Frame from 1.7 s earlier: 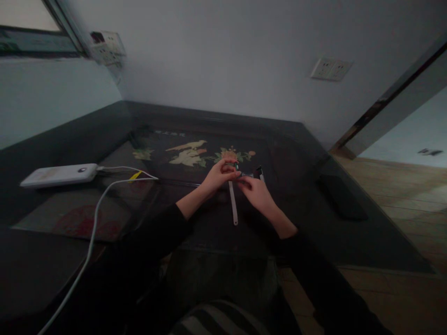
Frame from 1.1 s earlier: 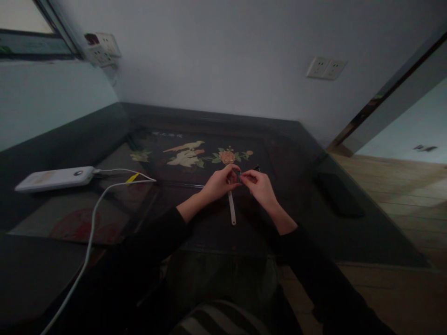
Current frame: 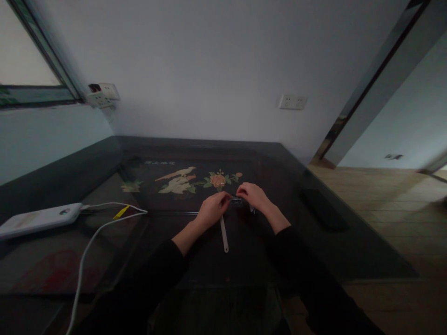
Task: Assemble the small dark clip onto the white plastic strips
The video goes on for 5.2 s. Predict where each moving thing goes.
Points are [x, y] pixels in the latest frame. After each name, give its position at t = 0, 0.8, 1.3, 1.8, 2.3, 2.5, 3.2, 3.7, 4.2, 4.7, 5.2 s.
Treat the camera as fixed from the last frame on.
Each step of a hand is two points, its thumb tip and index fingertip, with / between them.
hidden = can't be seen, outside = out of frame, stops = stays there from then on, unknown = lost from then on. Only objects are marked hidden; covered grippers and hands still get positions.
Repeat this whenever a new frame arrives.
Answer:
right hand: [239, 194]/[238, 196] [235, 195]/[235, 197] [234, 195]/[233, 197] [238, 192]/[235, 193] [236, 201]/[234, 199] stops

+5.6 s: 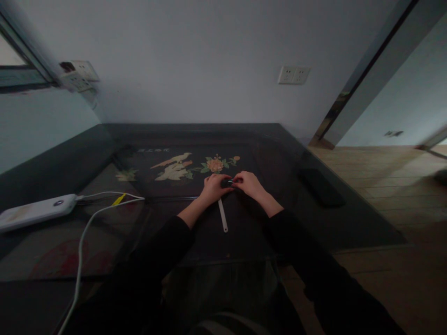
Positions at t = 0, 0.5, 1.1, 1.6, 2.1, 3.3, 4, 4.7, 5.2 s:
small black and silver stapler: hidden hidden hidden [250, 188] [250, 188] [250, 188] [251, 184] [248, 176] [244, 168]
short silver staple strip: hidden hidden hidden hidden [232, 180] [242, 164] hidden hidden hidden
left hand: [231, 189]/[231, 179] [231, 189]/[231, 179] [231, 189]/[231, 178] [232, 189]/[232, 177] [231, 185]/[232, 182] [228, 173]/[230, 169] [251, 180]/[249, 171] [247, 177]/[245, 168] [243, 169]/[240, 164]
right hand: [233, 184]/[233, 183] [235, 183]/[233, 183] [235, 180]/[235, 181] [242, 172]/[242, 174] [234, 182]/[235, 184] [242, 163]/[238, 168] [246, 167]/[247, 174] [243, 167]/[243, 169] [244, 161]/[241, 159]

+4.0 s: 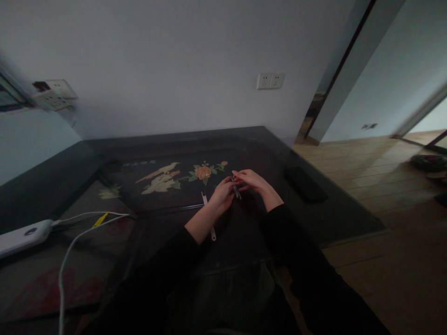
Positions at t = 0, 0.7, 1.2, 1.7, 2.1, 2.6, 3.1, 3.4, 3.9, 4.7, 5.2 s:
small black and silver stapler: [236, 189] [232, 181] [226, 174] [215, 177] [203, 179] stops
left hand: [237, 184]/[234, 176] [232, 181]/[231, 173] [228, 174]/[225, 169] [221, 180]/[221, 177] [209, 182]/[211, 184] [209, 184]/[210, 185] [208, 185]/[210, 183] stops
right hand: [231, 172]/[234, 179] [229, 172]/[230, 174] [227, 167]/[225, 165] [222, 172]/[220, 164] [218, 172]/[217, 168] [215, 177]/[214, 167] stops

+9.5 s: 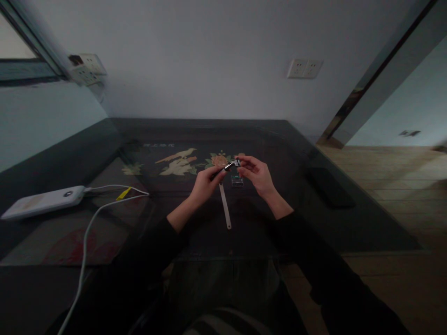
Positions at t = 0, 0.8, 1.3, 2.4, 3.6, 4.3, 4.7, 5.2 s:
small black and silver stapler: [228, 167] [228, 167] [224, 170] [224, 169] [221, 168] [225, 178] [229, 179] [248, 172]
left hand: [225, 173]/[228, 169] [226, 173]/[229, 170] [224, 174]/[228, 172] [224, 175]/[229, 170] [224, 174]/[225, 169] [231, 176]/[229, 184] [233, 181]/[233, 187] [228, 180]/[230, 181]
right hand: [236, 169]/[235, 159] [235, 169]/[234, 160] [235, 174]/[234, 164] [234, 172]/[232, 161] [234, 170]/[232, 161] [231, 172]/[230, 175] [231, 171]/[231, 173] [247, 159]/[247, 165]

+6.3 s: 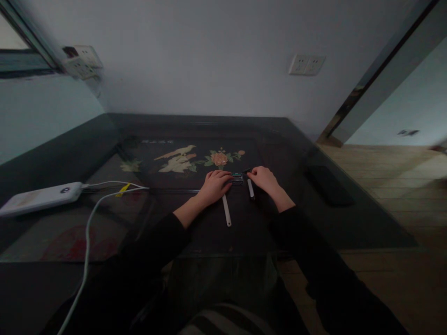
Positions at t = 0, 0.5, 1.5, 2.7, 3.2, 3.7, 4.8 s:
left hand: [230, 185]/[234, 180] [231, 187]/[232, 184] [232, 189]/[232, 180] [231, 189]/[233, 179] [232, 178]/[232, 172] [232, 175]/[229, 172] [230, 177]/[229, 174]
right hand: [248, 174]/[250, 179] [241, 171]/[242, 173] [238, 177]/[236, 180] [236, 177]/[235, 180] [231, 173]/[233, 175] [231, 172]/[232, 175] [235, 165]/[236, 172]

